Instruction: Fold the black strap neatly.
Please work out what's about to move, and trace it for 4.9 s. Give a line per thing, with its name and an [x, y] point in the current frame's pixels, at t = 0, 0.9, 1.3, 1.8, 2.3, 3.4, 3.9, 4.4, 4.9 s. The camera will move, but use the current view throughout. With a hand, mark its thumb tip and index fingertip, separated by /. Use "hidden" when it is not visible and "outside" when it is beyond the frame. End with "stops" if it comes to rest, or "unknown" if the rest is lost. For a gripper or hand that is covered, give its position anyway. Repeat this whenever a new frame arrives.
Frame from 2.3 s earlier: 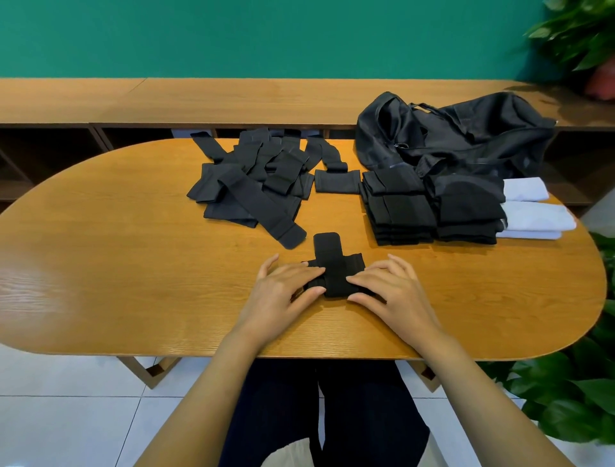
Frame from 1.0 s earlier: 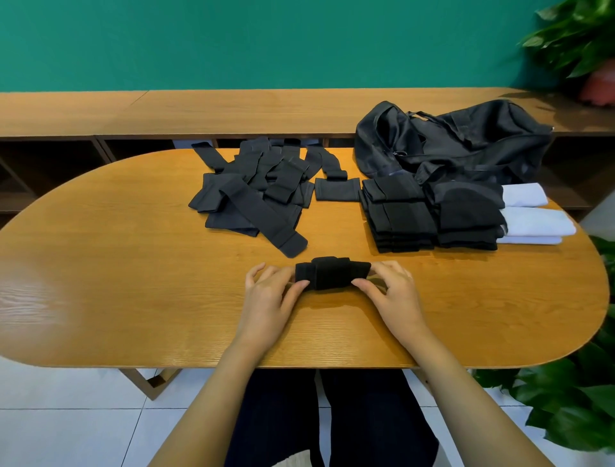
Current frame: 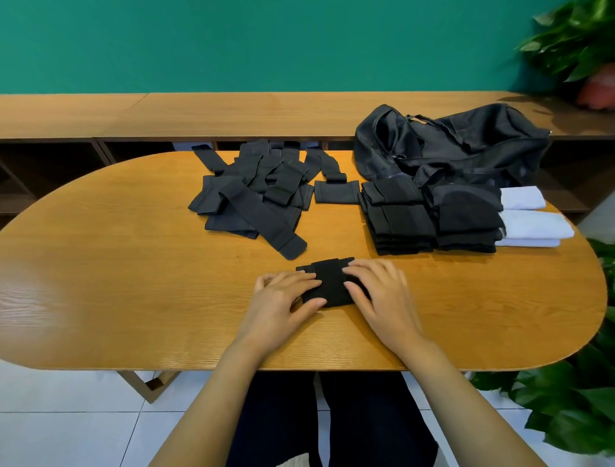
black wrist wrap strap: [331, 282] [492, 273] stops
black wrist wrap strap: [232, 221] [232, 221] [232, 221] [232, 221] [229, 220] [300, 295] [259, 293] [266, 284] [265, 264]
black wrist wrap strap: [236, 195] [236, 195] [236, 195] [236, 195] [236, 195] [258, 257] [226, 263] [197, 265] [197, 265]
left hand: [324, 296]/[322, 276] [312, 285]/[313, 272] [310, 283]/[313, 273] [294, 275]/[295, 265] [249, 243]/[242, 228] [269, 284]/[284, 257] [211, 277]/[226, 264] [280, 294]/[293, 275] [254, 251]/[262, 239]
right hand: [348, 280]/[344, 268] [468, 279]/[479, 274] [453, 278]/[463, 265] [337, 280]/[337, 275] [337, 278]/[335, 270] [343, 277]/[344, 264] [338, 278]/[339, 265] [328, 288]/[326, 274] [287, 322]/[274, 298]

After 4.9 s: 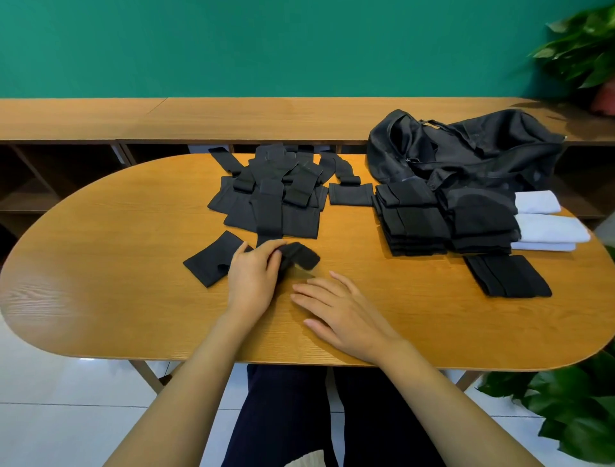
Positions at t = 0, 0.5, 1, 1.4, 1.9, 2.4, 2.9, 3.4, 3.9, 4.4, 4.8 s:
black wrist wrap strap: [283, 262] [288, 271] [315, 286] [335, 286] [349, 281] [355, 293] [348, 299] [344, 299] [332, 281] [319, 286] [317, 284]
black wrist wrap strap: [219, 258] [219, 258] [219, 258] [224, 275] [227, 279] [208, 274] [204, 275] [204, 275] [204, 275] [204, 275] [201, 263]
left hand: [273, 249]/[281, 237] [287, 257]/[295, 259] [310, 266]/[309, 266] [262, 266]/[234, 261] [303, 285]/[297, 278] [300, 272]/[284, 249] [338, 313]/[336, 303] [324, 298]/[326, 295] [311, 292]/[287, 247] [294, 277]/[285, 261] [282, 249]/[270, 246]
right hand: [305, 318]/[292, 294] [313, 288]/[298, 266] [341, 300]/[339, 297] [345, 295]/[341, 280] [366, 288]/[363, 276] [368, 296]/[366, 288] [362, 315]/[360, 289] [368, 310]/[361, 294] [356, 280]/[359, 267] [326, 269]/[326, 246] [322, 274]/[318, 255]

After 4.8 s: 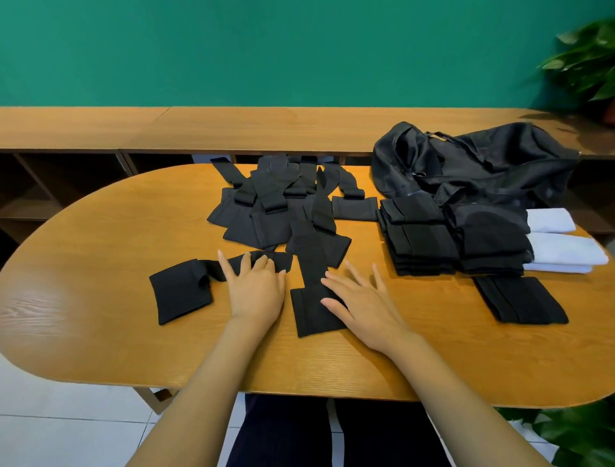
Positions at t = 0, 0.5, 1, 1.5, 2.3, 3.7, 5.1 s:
black wrist wrap strap: [318, 304] [349, 317] [354, 320] [360, 324] [361, 332] [351, 302] [366, 330]
left hand: [282, 267]/[270, 263] [314, 264]/[312, 242] [313, 270]/[303, 246] [356, 355]/[352, 314] [340, 328]/[330, 330] [325, 312]/[321, 286] [357, 318]/[359, 291]
right hand: [323, 296]/[320, 274] [356, 301]/[352, 290] [362, 315]/[357, 291] [381, 323]/[370, 303] [377, 332]/[375, 309] [379, 314]/[384, 280] [387, 316]/[380, 296]

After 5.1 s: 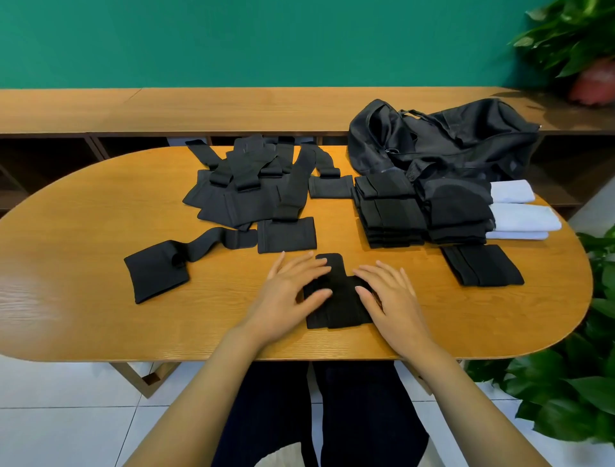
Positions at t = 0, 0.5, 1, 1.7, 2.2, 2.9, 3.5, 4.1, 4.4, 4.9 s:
black wrist wrap strap: [338, 299] [330, 291] [331, 295] [335, 289] [334, 299] [326, 267] [498, 256] [486, 261] stops
black wrist wrap strap: [286, 233] [286, 233] [286, 233] [286, 233] [286, 233] [286, 233] [286, 233] [286, 233] [286, 233] [304, 247]
left hand: [329, 287]/[331, 263] [322, 305]/[324, 294] [316, 304]/[312, 288] [309, 294]/[292, 252] [331, 327]/[328, 286] [300, 277]/[289, 252] [297, 280]/[291, 255] [297, 281]/[296, 263] [300, 277]/[297, 260] [297, 276]/[302, 269]
right hand: [357, 284]/[352, 267] [338, 318]/[338, 293] [353, 299]/[347, 290] [362, 286]/[369, 257] [374, 278]/[368, 264] [323, 307]/[337, 290] [471, 280]/[489, 283] [431, 277]/[433, 277] [351, 272]/[352, 269] [339, 273]/[339, 266]

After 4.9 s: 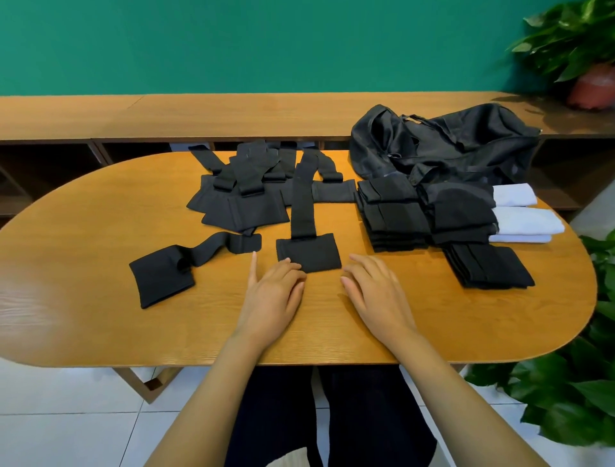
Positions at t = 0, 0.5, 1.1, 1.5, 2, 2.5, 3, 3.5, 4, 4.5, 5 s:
black wrist wrap strap: [308, 251] [318, 264] [316, 278] [322, 284] [323, 279] [322, 294] [319, 287] [322, 285] [318, 280] [322, 281] [323, 288]
left hand: [302, 280]/[307, 273] [307, 291]/[306, 263] [305, 287]/[302, 288] [309, 288]/[308, 283] [299, 281]/[289, 257] [301, 286]/[294, 262] [318, 301]/[316, 278] [311, 291]/[308, 281] [296, 278]/[291, 290] [297, 284]/[282, 250] [320, 313]/[313, 275]
right hand: [344, 277]/[344, 270] [344, 281]/[339, 280] [328, 301]/[330, 279] [343, 284]/[341, 276] [352, 275]/[351, 263] [346, 277]/[349, 259] [327, 303]/[329, 276] [346, 282]/[340, 281] [346, 283]/[345, 275] [348, 279]/[359, 246] [344, 281]/[341, 268]

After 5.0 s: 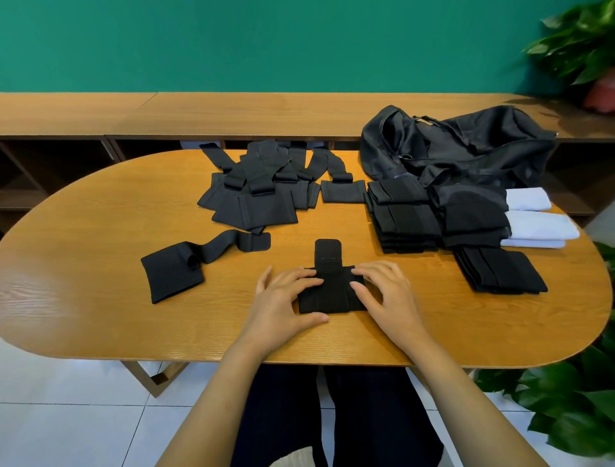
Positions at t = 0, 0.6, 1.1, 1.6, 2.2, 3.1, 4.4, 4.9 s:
black wrist wrap strap: [332, 288] [331, 281] [330, 280] [335, 277] [330, 286] [354, 239] [510, 265] [510, 265]
left hand: [329, 313]/[322, 275] [330, 309]/[322, 278] [305, 281]/[309, 279] [308, 283]/[294, 247] [330, 310]/[321, 274] [292, 267]/[279, 240] [294, 269]/[293, 256] [261, 270]/[249, 252]
right hand: [354, 282]/[351, 268] [342, 296]/[340, 283] [353, 288]/[352, 268] [362, 277]/[369, 246] [353, 282]/[348, 278] [353, 283]/[360, 266] [431, 276]/[428, 274] [369, 279]/[371, 267]

